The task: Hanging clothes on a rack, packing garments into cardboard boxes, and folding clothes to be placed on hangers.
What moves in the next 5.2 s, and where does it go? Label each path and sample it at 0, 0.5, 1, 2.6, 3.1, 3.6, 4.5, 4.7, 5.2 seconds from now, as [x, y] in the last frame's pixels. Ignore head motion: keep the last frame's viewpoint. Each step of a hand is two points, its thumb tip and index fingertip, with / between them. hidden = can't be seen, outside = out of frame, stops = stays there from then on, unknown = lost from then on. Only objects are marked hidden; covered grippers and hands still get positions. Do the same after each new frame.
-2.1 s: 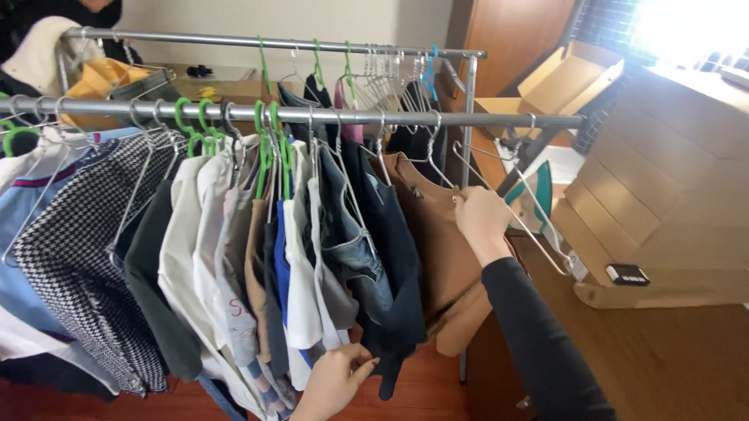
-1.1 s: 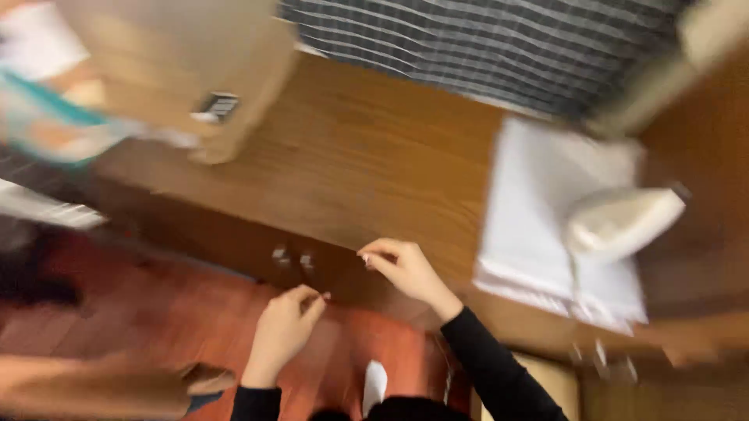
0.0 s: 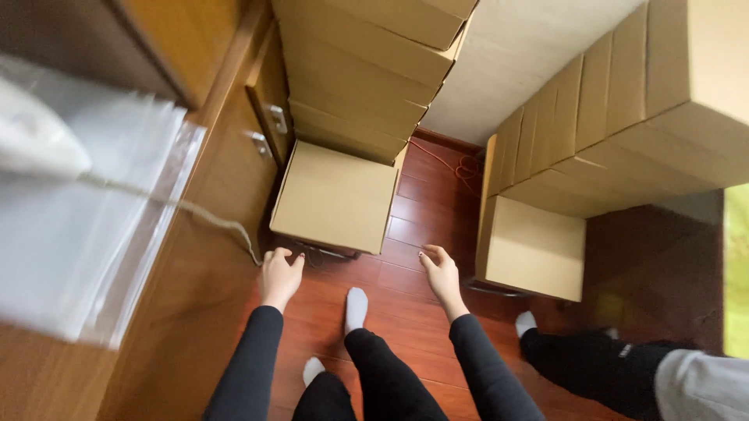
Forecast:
cardboard mailer box: [335, 198] [335, 198] [340, 193] outside outside outside outside outside outside
left hand: [302, 257]/[289, 257] [303, 213]/[279, 211] [292, 205]/[280, 216] outside outside outside outside outside outside
right hand: [420, 257]/[422, 248] [391, 219]/[410, 219] [373, 209]/[381, 211] [396, 381]/[349, 359] outside outside outside outside outside

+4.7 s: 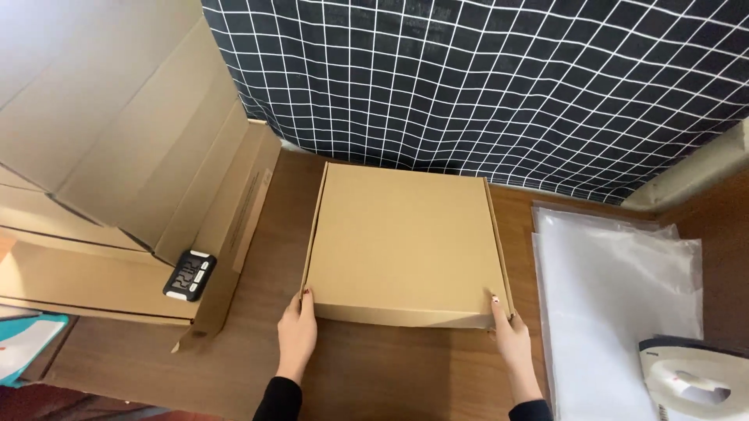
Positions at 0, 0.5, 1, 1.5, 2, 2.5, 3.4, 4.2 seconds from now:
cardboard mailer box: [405, 244] [406, 257] [415, 253] [409, 222] [402, 188] [391, 197] stops
dark garment in clear plastic bag: hidden hidden hidden [363, 224] [363, 224] [363, 224] [377, 249] [378, 254]
left hand: [307, 289]/[308, 287] [303, 288]/[296, 333] [298, 247]/[266, 286] [309, 161]/[293, 157] [292, 108]/[285, 126] [310, 182]/[304, 172] [334, 233]/[311, 231] [331, 230]/[330, 231]
right hand: [493, 298]/[491, 310] [498, 308]/[495, 333] [562, 279]/[543, 300] [511, 187]/[530, 200] [516, 139]/[530, 170] [460, 210]/[467, 197] [422, 246]/[440, 246] [424, 247]/[433, 249]

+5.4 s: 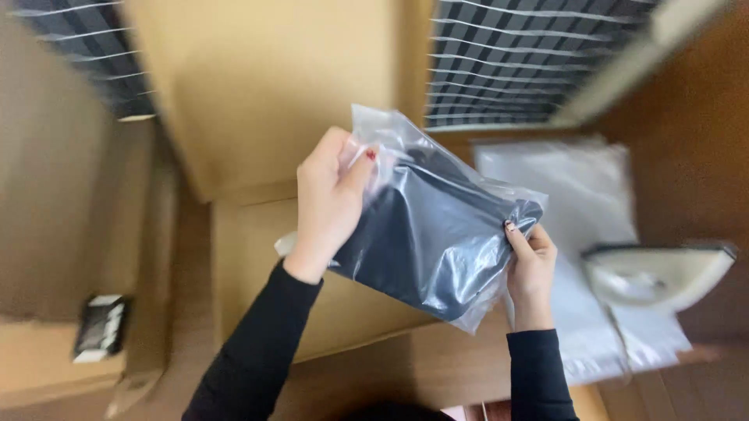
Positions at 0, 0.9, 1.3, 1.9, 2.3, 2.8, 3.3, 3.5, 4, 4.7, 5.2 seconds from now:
cardboard mailer box: [293, 175] [293, 175] [293, 175] [318, 174] [306, 168] [329, 218] [317, 253] [318, 244] [309, 245] [305, 242] [306, 258]
dark garment in clear plastic bag: [427, 222] [555, 266] [528, 265] [477, 279] stops
left hand: [369, 159]/[362, 161] [505, 252]/[505, 224] [388, 152]/[381, 141] [191, 145]/[190, 158] [179, 165]/[180, 164] [204, 269]/[205, 259] [209, 378]/[189, 338] [217, 394]/[202, 354] [212, 347]/[184, 325] [232, 323]/[186, 312] [182, 339]/[167, 318]
right hand: [508, 227]/[509, 231] [545, 308]/[582, 303] [513, 224]/[533, 206] [407, 113]/[420, 126] [396, 128]/[399, 137] [442, 235]/[438, 215] [452, 273]/[453, 239] [459, 283]/[444, 246] [404, 260]/[412, 218] [387, 254]/[424, 213] [427, 239]/[430, 221]

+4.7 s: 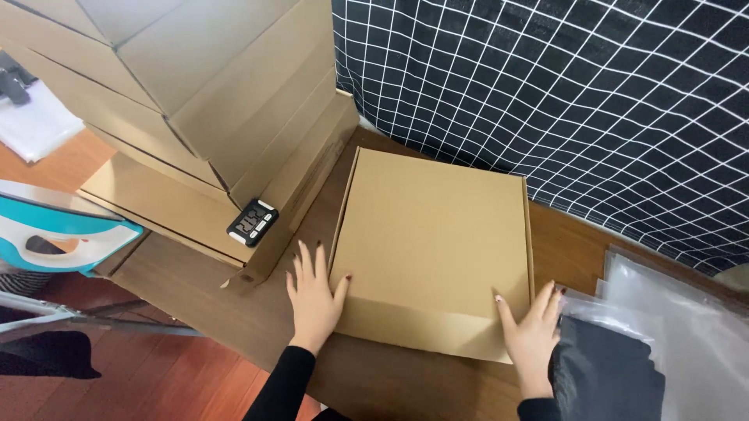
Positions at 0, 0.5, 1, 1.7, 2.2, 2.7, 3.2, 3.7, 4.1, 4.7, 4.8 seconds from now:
cardboard mailer box: [433, 248] [437, 259] [484, 227] [489, 226] [491, 225] [492, 225] [492, 235] [473, 234] [481, 233] [480, 258] [479, 269]
left hand: [348, 275]/[322, 247] [330, 262]/[317, 242] [317, 201]/[332, 203] [316, 187]/[306, 224] [320, 185]/[322, 217] [326, 185]/[318, 219] [329, 172]/[338, 138] [379, 182]/[376, 175] [443, 187]/[426, 165] [380, 209]/[358, 192] [377, 219]/[354, 202]
right hand: [497, 300]/[551, 284] [555, 307]/[559, 294] [677, 275]/[653, 281] [672, 257]/[662, 291] [672, 250]/[663, 288] [681, 244]/[662, 282] outside/[682, 210] [553, 214]/[554, 183] [485, 198]/[495, 168] [597, 265]/[615, 243] [599, 284]/[623, 259]

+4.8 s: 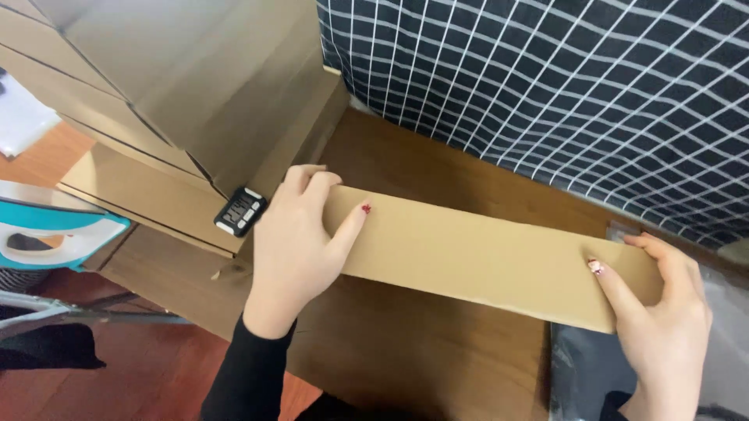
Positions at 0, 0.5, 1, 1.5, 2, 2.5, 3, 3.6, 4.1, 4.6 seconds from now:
cardboard mailer box: [474, 255] [450, 244] [434, 210] [432, 205] [435, 204] [430, 221] [416, 300] outside outside hidden
left hand: [362, 207]/[338, 189] [342, 223]/[328, 205] [357, 253]/[338, 226] [413, 209]/[400, 178] [354, 210]/[334, 181] [340, 242]/[328, 240] [308, 334]/[305, 323] outside outside outside
right hand: [600, 268]/[626, 241] [544, 284]/[584, 270] [483, 283]/[514, 261] [425, 215]/[447, 189] [489, 227]/[531, 210] [495, 275]/[508, 276] [495, 362]/[506, 350] outside outside unknown

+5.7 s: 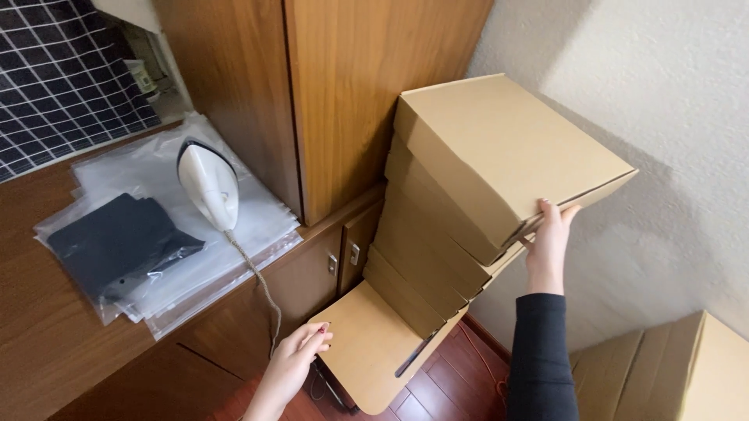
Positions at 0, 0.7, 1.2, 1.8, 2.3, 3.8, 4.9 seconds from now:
cardboard mailer box: [509, 158] [455, 153] [377, 167] hidden hidden hidden hidden
dark garment in clear plastic bag: [117, 243] [117, 243] [117, 243] [107, 251] [131, 254] [107, 219] [20, 259]
left hand: [322, 331]/[332, 329] [270, 332]/[284, 328] [113, 384]/[125, 377] [38, 296]/[36, 301] [49, 274]/[49, 285] [4, 280]/[19, 277] outside
right hand: [544, 206]/[580, 207] [520, 194]/[529, 200] unknown

